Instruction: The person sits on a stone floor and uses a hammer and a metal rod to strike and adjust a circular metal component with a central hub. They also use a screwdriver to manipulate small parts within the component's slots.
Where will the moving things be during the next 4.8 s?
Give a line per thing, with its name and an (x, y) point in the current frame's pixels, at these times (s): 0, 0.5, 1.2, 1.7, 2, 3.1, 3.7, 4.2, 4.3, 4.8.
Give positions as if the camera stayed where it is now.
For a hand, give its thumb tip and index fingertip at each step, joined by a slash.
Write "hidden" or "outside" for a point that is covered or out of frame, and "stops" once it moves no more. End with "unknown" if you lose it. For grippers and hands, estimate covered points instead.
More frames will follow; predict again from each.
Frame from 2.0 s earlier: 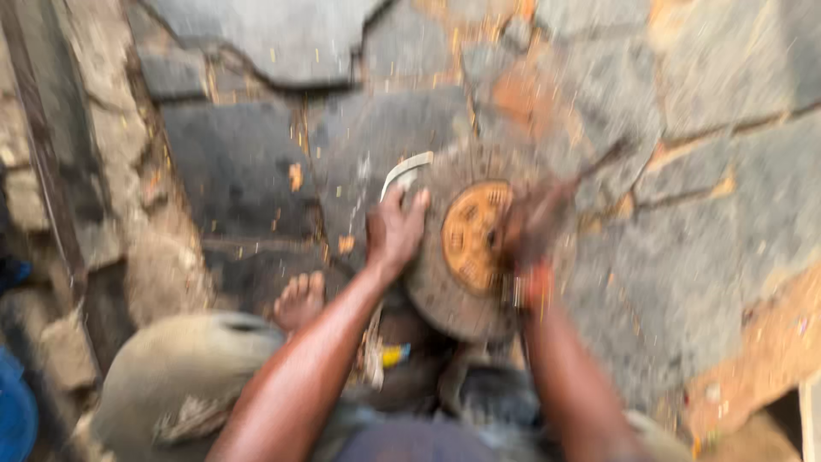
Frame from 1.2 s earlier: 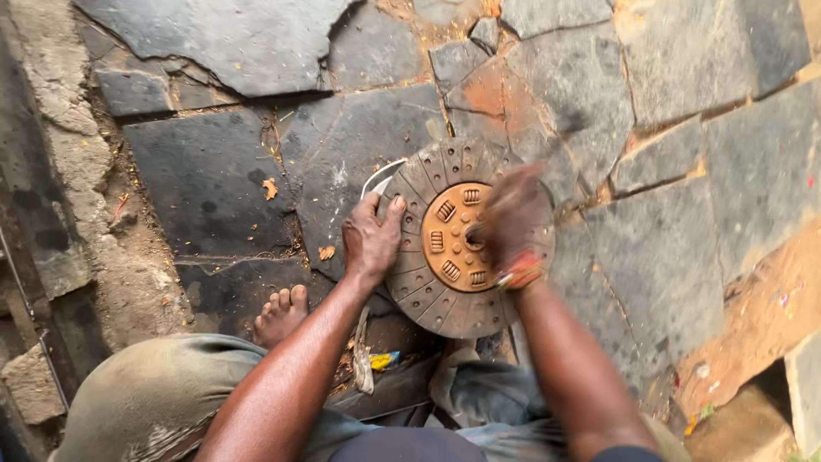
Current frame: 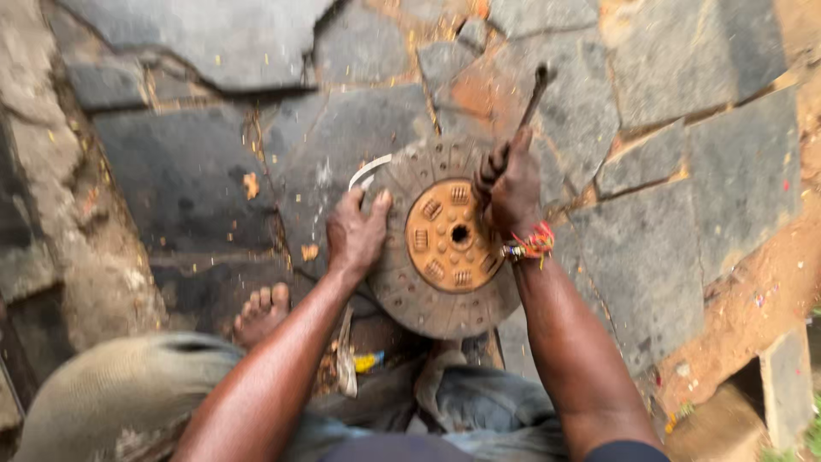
clutch disc with orange hub: (458, 235) (455, 215) (460, 221) (458, 225) (461, 218) (451, 222) (448, 208) (476, 218) stops
metal rod with wire bristle tip: (522, 131) (552, 183) (540, 178) (527, 166) (539, 194) (547, 226) (523, 201) (589, 283) (578, 285) (427, 365)
left hand: (388, 191)/(374, 194) (377, 185)/(363, 197) (390, 210)/(368, 221) (399, 210)/(369, 189) (394, 205)/(369, 203) (389, 207)/(360, 203) (381, 202)/(354, 198) (392, 192)/(350, 177) (411, 216)/(385, 202) (422, 312)/(429, 321)
right hand: (533, 131)/(505, 159) (556, 193)/(522, 213) (549, 190)/(518, 211) (536, 191)/(509, 212) (535, 181)/(510, 202) (569, 211)/(533, 226) (518, 209)/(490, 230) (592, 273)/(567, 279) (566, 287)/(550, 285) (444, 405)/(451, 382)

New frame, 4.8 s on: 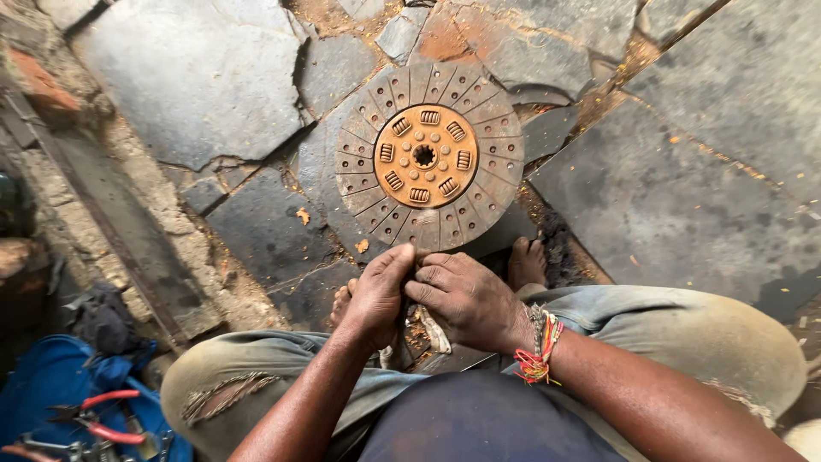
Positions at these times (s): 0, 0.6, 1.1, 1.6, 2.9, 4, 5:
clutch disc with orange hub: (425, 157) (425, 157) (425, 157) (435, 149) (425, 153) (433, 161) (438, 168)
metal rod with wire bristle tip: (410, 285) (404, 299) (416, 243) (372, 227) (323, 194) (368, 156) (369, 190)
left hand: (406, 247)/(424, 254) (440, 270)/(432, 268) (446, 215)/(435, 226) (398, 206)/(394, 209) (337, 181)/(348, 173) (388, 150)/(389, 148) (384, 167)/(390, 181)
right hand: (421, 310)/(406, 287) (435, 241)/(436, 246) (486, 177)/(513, 172) (480, 187)/(500, 188) (476, 192)/(493, 191) (489, 196)/(508, 194) (512, 172)/(536, 151)

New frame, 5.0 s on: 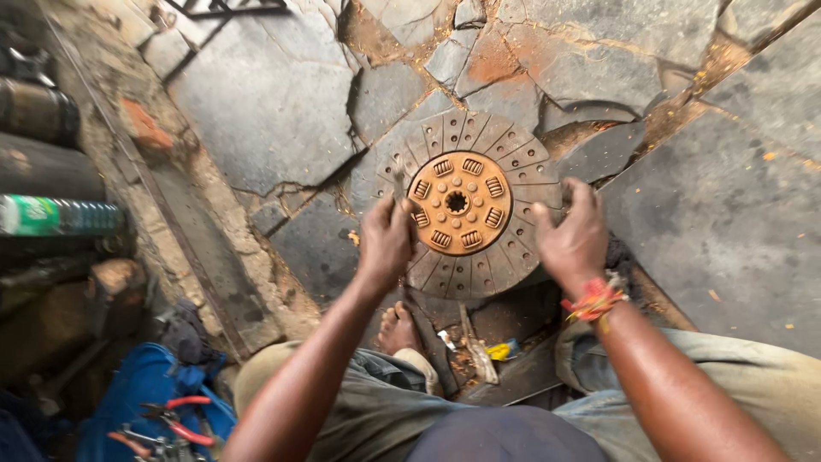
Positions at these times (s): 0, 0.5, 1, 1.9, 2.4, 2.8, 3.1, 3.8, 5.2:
clutch disc with orange hub: (458, 203) (426, 212) (463, 200) (461, 207) (452, 207) (450, 215) (437, 218) (332, 265) (332, 265)
metal rod with wire bristle tip: (393, 225) (451, 268) (488, 226) (553, 185) (581, 155) (533, 209) (512, 245) (488, 278) (465, 306)
left hand: (407, 202)/(414, 215) (417, 235)/(429, 230) (401, 220)/(386, 208) (412, 231)/(398, 206) (413, 233)/(398, 209) (414, 237)/(402, 211) (409, 233)/(388, 209) (420, 236)/(419, 200) (403, 255)/(412, 232)
right hand: (538, 204)/(565, 181) (469, 277)/(459, 291) (509, 238)/(488, 223) (573, 186)/(537, 168) (590, 182)/(576, 170) (539, 211)/(508, 185) (513, 257)/(500, 228) (498, 296)/(487, 267) (474, 325)/(462, 333)

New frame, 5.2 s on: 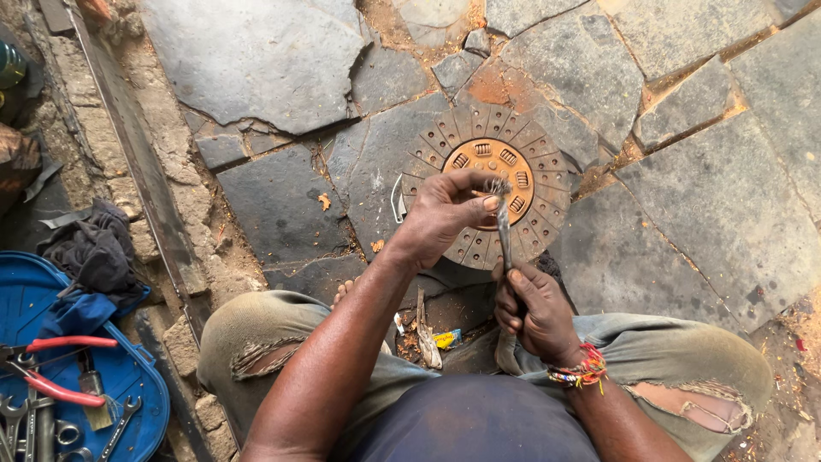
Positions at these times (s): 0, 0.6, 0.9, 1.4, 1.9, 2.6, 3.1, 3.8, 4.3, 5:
metal rod with wire bristle tip: (507, 257) (495, 255) (499, 259) (496, 256) (494, 255) (499, 250) (487, 247) (489, 251) (482, 254) (483, 259)
left hand: (492, 197)/(496, 182) (486, 197)/(486, 182) (486, 197)/(486, 182) (481, 195)/(478, 188) (481, 179)/(483, 179) (481, 193)/(484, 182) (475, 186)/(471, 180) (478, 195)/(476, 176) (474, 192)/(466, 186) (485, 192)/(487, 183)
right hand: (514, 273)/(496, 280) (504, 276)/(486, 283) (510, 276)/(489, 285) (508, 277)/(485, 287) (496, 269)/(482, 269) (506, 265)/(491, 273) (496, 266)/(477, 276) (493, 267)/(477, 273) (483, 271)/(468, 272) (482, 274)/(471, 275)

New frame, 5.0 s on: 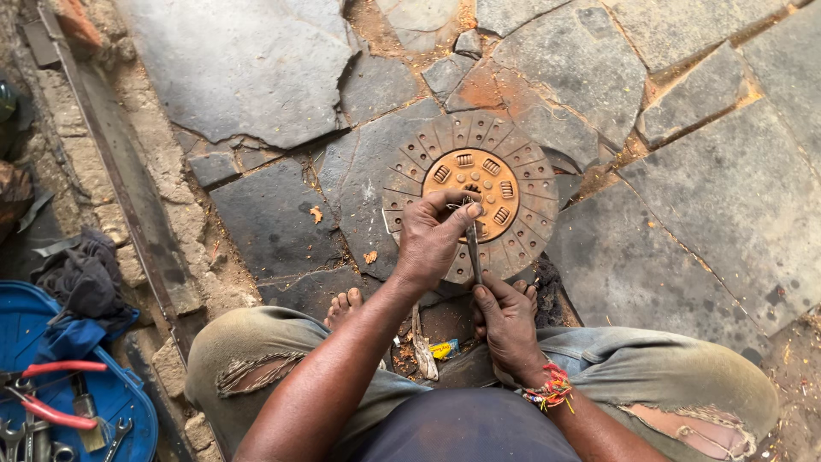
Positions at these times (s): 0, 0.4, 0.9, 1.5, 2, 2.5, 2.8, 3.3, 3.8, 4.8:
clutch disc with orange hub: (471, 195) (471, 195) (471, 195) (471, 195) (486, 193) (490, 187) (480, 188) (485, 190) (486, 194) (494, 193)
metal rod with wire bristle tip: (477, 272) (481, 267) (545, 195) (545, 192) (513, 139) (510, 122) (527, 143) (513, 147) (496, 187) (472, 171)
left hand: (476, 206)/(478, 196) (459, 192)/(469, 190) (463, 185)/(466, 185) (453, 177)/(461, 185) (419, 188)/(402, 179) (419, 187)/(412, 184) (414, 183)/(401, 170) (417, 187)/(412, 185) (416, 184)/(409, 184) (424, 183)/(409, 180)
right hand: (476, 288)/(466, 288) (480, 281)/(478, 268) (526, 192)/(518, 184) (489, 187)/(481, 180) (468, 138)/(464, 149) (467, 142)/(472, 144) (482, 141)/(484, 139) (472, 163)/(477, 162) (468, 180)/(473, 179) (446, 184)/(444, 177)

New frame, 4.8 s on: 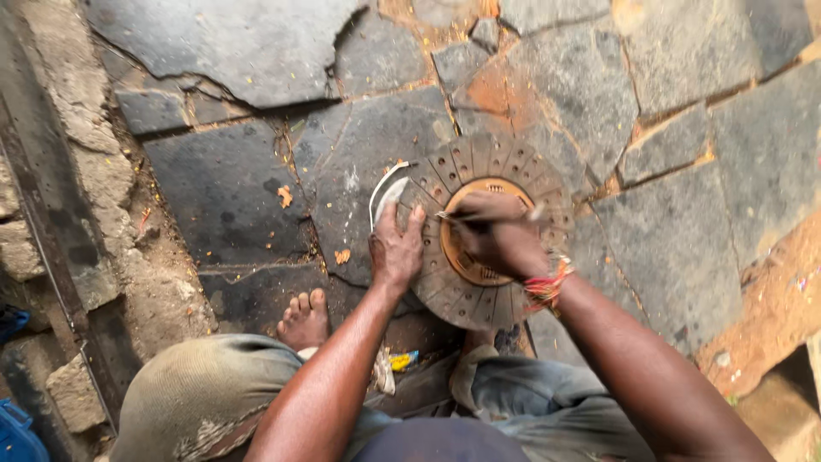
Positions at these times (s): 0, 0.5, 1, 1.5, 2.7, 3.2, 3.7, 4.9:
metal rod with wire bristle tip: (490, 217) (518, 220) (533, 167) (521, 209) (513, 233) (547, 199) (558, 274) (506, 311)
left hand: (419, 208)/(396, 195) (420, 208)/(401, 193) (421, 214)/(406, 208) (415, 207)/(406, 200) (415, 208)/(404, 196) (413, 215)/(397, 198) (410, 202)/(388, 185) (406, 205)/(378, 194)
right hand: (456, 224)/(455, 215) (473, 223)/(483, 224) (484, 193)/(485, 188) (471, 202)/(471, 206) (463, 245)/(469, 243) (501, 200)/(502, 206) (511, 268)/(506, 268) (476, 291)/(478, 287)

